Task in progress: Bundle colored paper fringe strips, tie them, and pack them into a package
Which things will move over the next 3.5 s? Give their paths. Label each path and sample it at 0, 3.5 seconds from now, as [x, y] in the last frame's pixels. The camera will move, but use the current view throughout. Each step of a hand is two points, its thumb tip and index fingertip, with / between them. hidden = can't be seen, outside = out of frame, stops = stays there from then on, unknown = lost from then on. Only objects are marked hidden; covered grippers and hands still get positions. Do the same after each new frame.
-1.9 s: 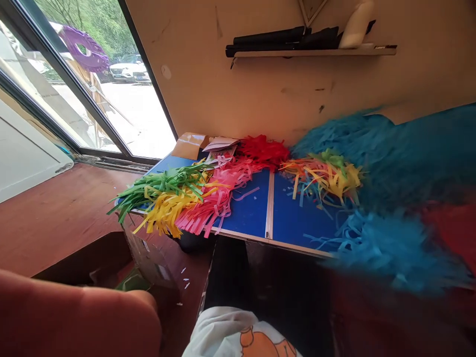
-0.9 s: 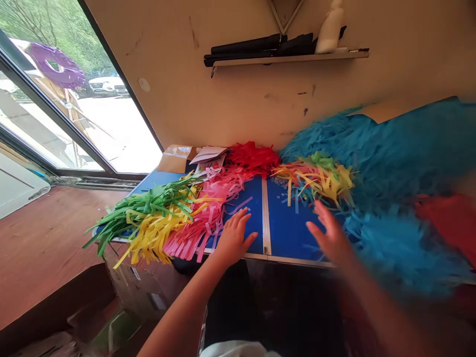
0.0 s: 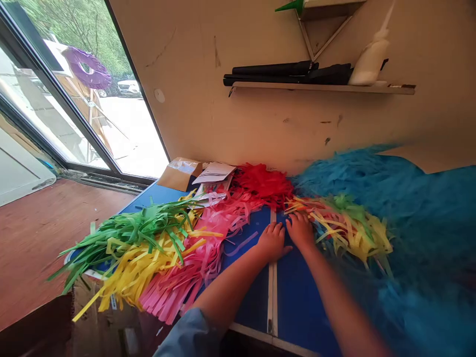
left hand: [291, 248]/[284, 228] [235, 280]/[230, 266]
right hand: [288, 218]/[288, 215] [275, 336]/[268, 340]

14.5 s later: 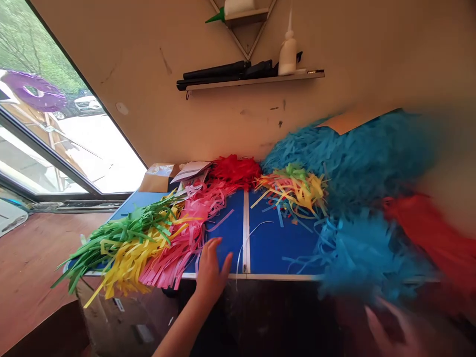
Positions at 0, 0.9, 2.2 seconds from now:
light green paper fringe strips: [295, 172] [303, 184] [231, 355]
left hand: [228, 251]/[223, 239] [249, 312]/[253, 315] [243, 338]/[253, 335]
right hand: [358, 298]/[364, 288] [383, 187]/[372, 186] [270, 315]/[269, 292]

